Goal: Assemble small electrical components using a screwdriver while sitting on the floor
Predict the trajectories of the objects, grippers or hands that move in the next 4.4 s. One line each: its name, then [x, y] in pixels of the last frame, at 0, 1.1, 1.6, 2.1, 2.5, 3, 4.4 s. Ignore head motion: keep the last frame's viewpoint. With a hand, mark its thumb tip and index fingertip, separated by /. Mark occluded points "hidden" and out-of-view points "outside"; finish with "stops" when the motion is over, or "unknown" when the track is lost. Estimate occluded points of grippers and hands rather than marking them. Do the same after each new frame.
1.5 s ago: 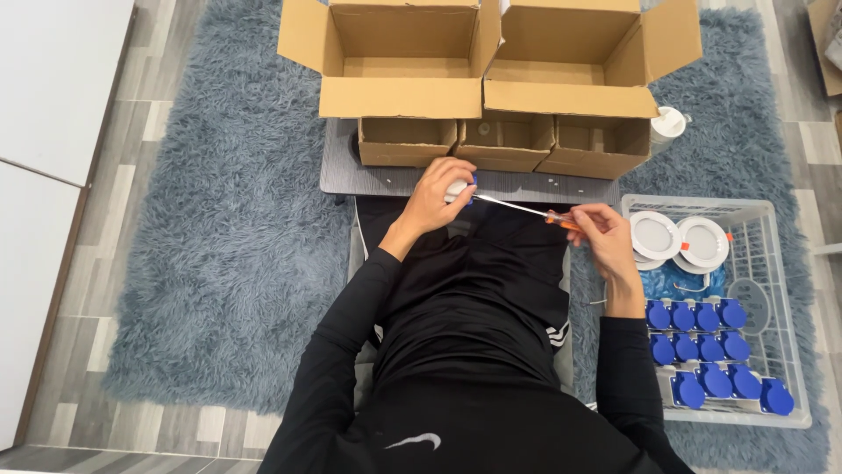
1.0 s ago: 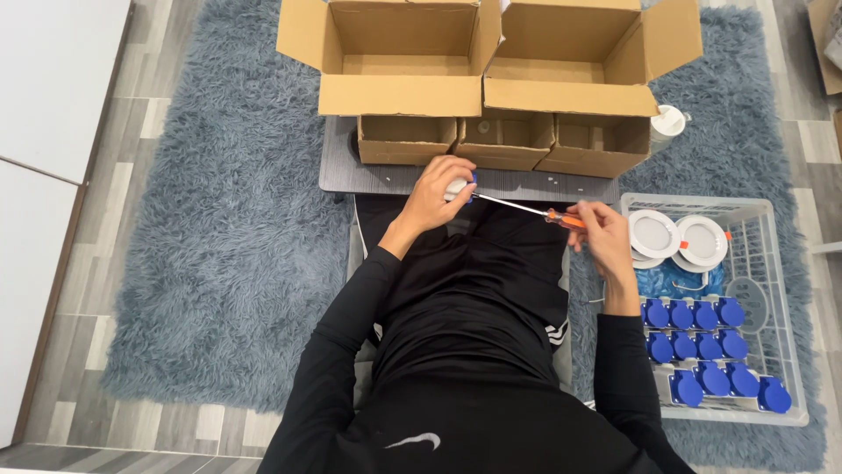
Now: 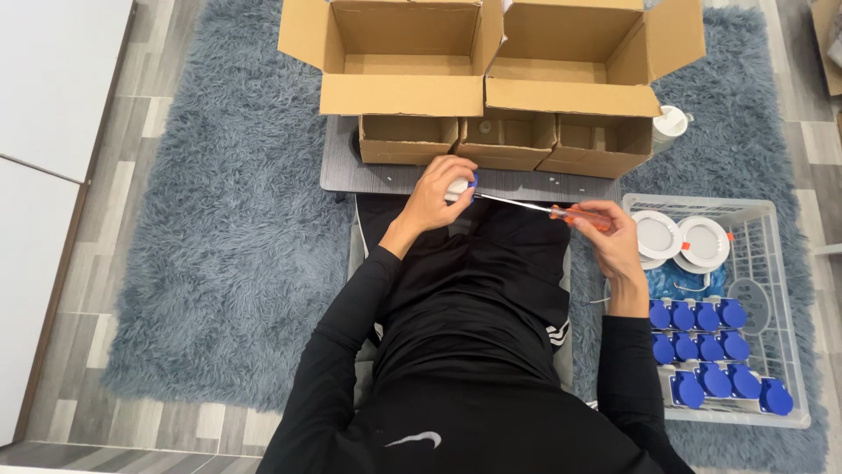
orange-handled screwdriver: [545, 209] [547, 211] [545, 213] [551, 209] [559, 204] [560, 199] [548, 208]
left hand: [475, 189]/[472, 181] [476, 197]/[473, 182] [470, 198]/[473, 181] [474, 191]/[480, 181] [457, 165]/[461, 160] [456, 178]/[458, 161] [472, 202]/[467, 191]
right hand: [574, 220]/[583, 201] [583, 214]/[583, 205] [586, 206]/[576, 203] [597, 212]/[592, 209] [606, 210]/[600, 206] [609, 211]/[604, 203] [603, 207]/[598, 202]

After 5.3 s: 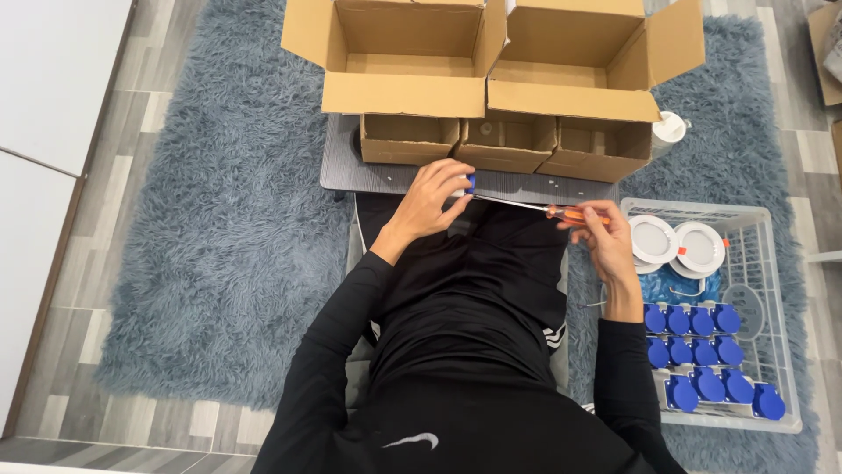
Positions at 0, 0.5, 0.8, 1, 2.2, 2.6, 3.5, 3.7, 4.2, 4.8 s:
right hand: [591, 208]/[583, 203] [575, 220]/[573, 207] [575, 220]/[574, 211] [583, 208]/[568, 210] [573, 216]/[576, 206] [574, 210]/[573, 206] [567, 218]/[575, 204] [578, 207]/[565, 205] [570, 219]/[577, 201] [571, 215]/[575, 203]

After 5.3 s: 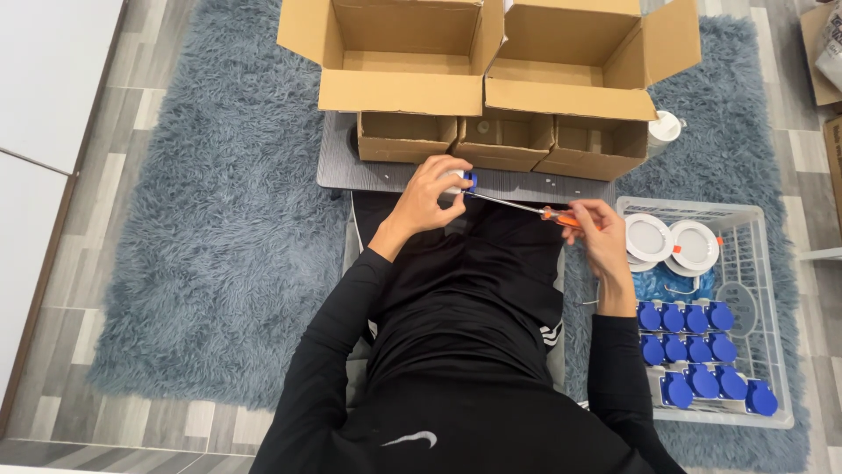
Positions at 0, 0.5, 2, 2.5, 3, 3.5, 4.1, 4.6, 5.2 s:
orange-handled screwdriver: [538, 211] [538, 212] [544, 212] [543, 213] [550, 210] [552, 205] [552, 202] [550, 190] [545, 203]
left hand: [462, 197]/[467, 188] [463, 197]/[467, 188] [466, 197]/[469, 188] [466, 195]/[470, 187] [470, 194]/[470, 184] [468, 181]/[469, 177] [444, 163]/[446, 153] [460, 200]/[464, 160] [461, 206]/[468, 182]
right hand: [579, 205]/[573, 200] [587, 202]/[566, 203] [581, 212]/[576, 208] [586, 208]/[573, 207] [586, 217]/[587, 210] [593, 215]/[591, 208] [591, 215]/[593, 205] [603, 203]/[599, 192] [596, 203]/[594, 196]

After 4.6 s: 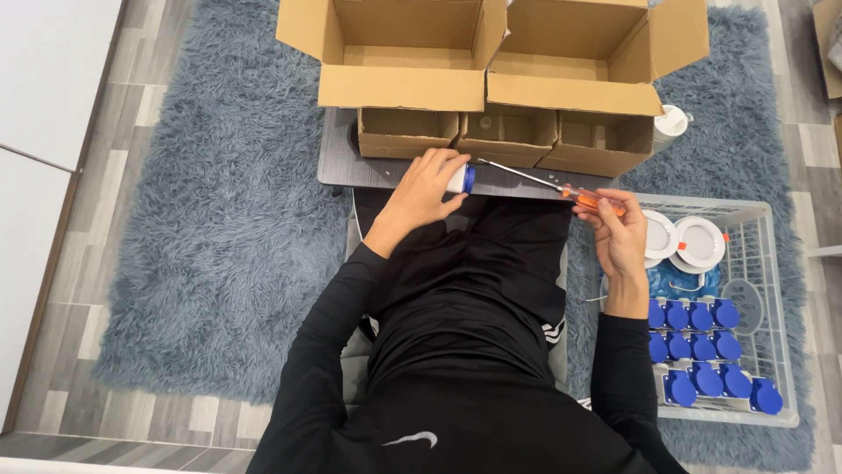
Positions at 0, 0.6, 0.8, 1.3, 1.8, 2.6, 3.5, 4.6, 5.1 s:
orange-handled screwdriver: [553, 187] [548, 199] [545, 200] [542, 201] [540, 199] [537, 208] stops
left hand: [461, 196]/[465, 156] [463, 202]/[469, 179] [466, 201]/[467, 181] stops
right hand: [606, 200]/[603, 188] [599, 200]/[597, 193] [596, 202]/[594, 195] [591, 201]/[588, 194] [587, 200]/[583, 193] [577, 201]/[566, 203] [569, 203]/[570, 195] [570, 198]/[557, 203] [558, 208]/[557, 200]

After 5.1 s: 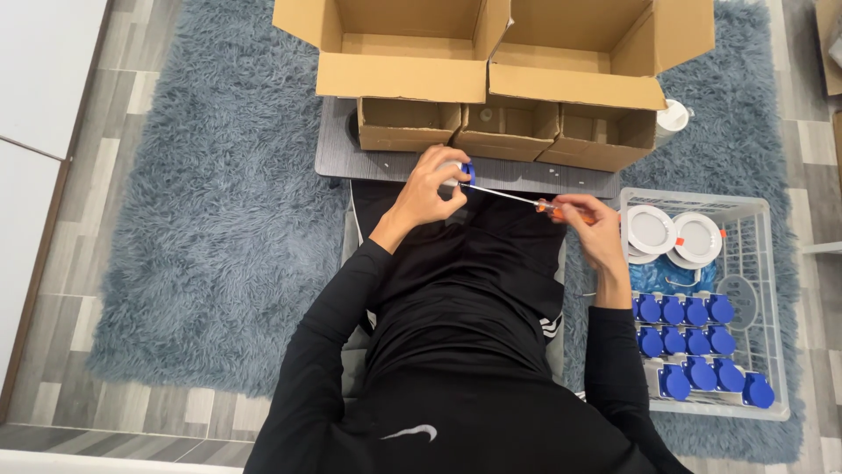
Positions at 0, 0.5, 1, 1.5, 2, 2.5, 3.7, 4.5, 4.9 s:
orange-handled screwdriver: [533, 203] [536, 201] [540, 204] [546, 204] [549, 203] [541, 213] [468, 246] stops
left hand: [460, 188]/[466, 181] [460, 189]/[466, 181] [463, 189]/[467, 181] [473, 185]/[474, 177] [474, 183]/[476, 177] [426, 126]/[419, 125] [452, 204]/[471, 177] [463, 200]/[474, 172] [477, 207]/[483, 173]
right hand: [560, 205]/[558, 197] [565, 205]/[568, 194] [580, 199]/[574, 194] [585, 202]/[583, 196] [593, 200]/[590, 194] [584, 207]/[580, 203] [496, 258]/[491, 245] [493, 258]/[489, 242] [501, 258]/[493, 247]

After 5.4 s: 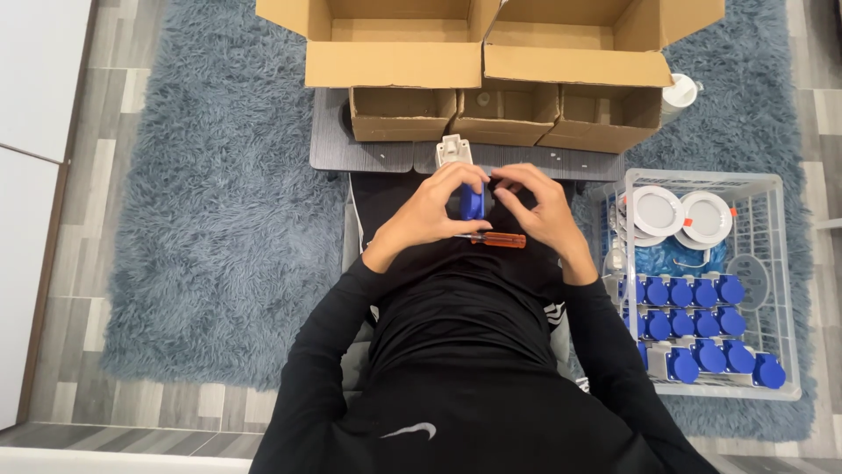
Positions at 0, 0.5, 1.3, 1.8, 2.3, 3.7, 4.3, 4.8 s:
orange-handled screwdriver: [467, 236] [467, 236] [467, 236] [467, 236] [465, 237] [514, 210] [514, 213] [492, 220]
blue socket insert with lid: [472, 200] [475, 197] [452, 177] [441, 173] [433, 167] [422, 176] [422, 180] [414, 179]
left hand: [490, 228]/[480, 192] [492, 220]/[481, 190] [459, 199]/[447, 165] [441, 177]/[440, 150] [413, 160]/[435, 142] [438, 163]/[441, 160] [441, 167]/[438, 170] [435, 156]/[432, 169]
right hand: [496, 194]/[492, 174] [501, 175]/[494, 177] [651, 102]/[651, 85] [505, 233]/[505, 221] [491, 249]/[489, 237] [527, 225]/[531, 211] [527, 226]/[531, 211] [503, 239]/[500, 228]

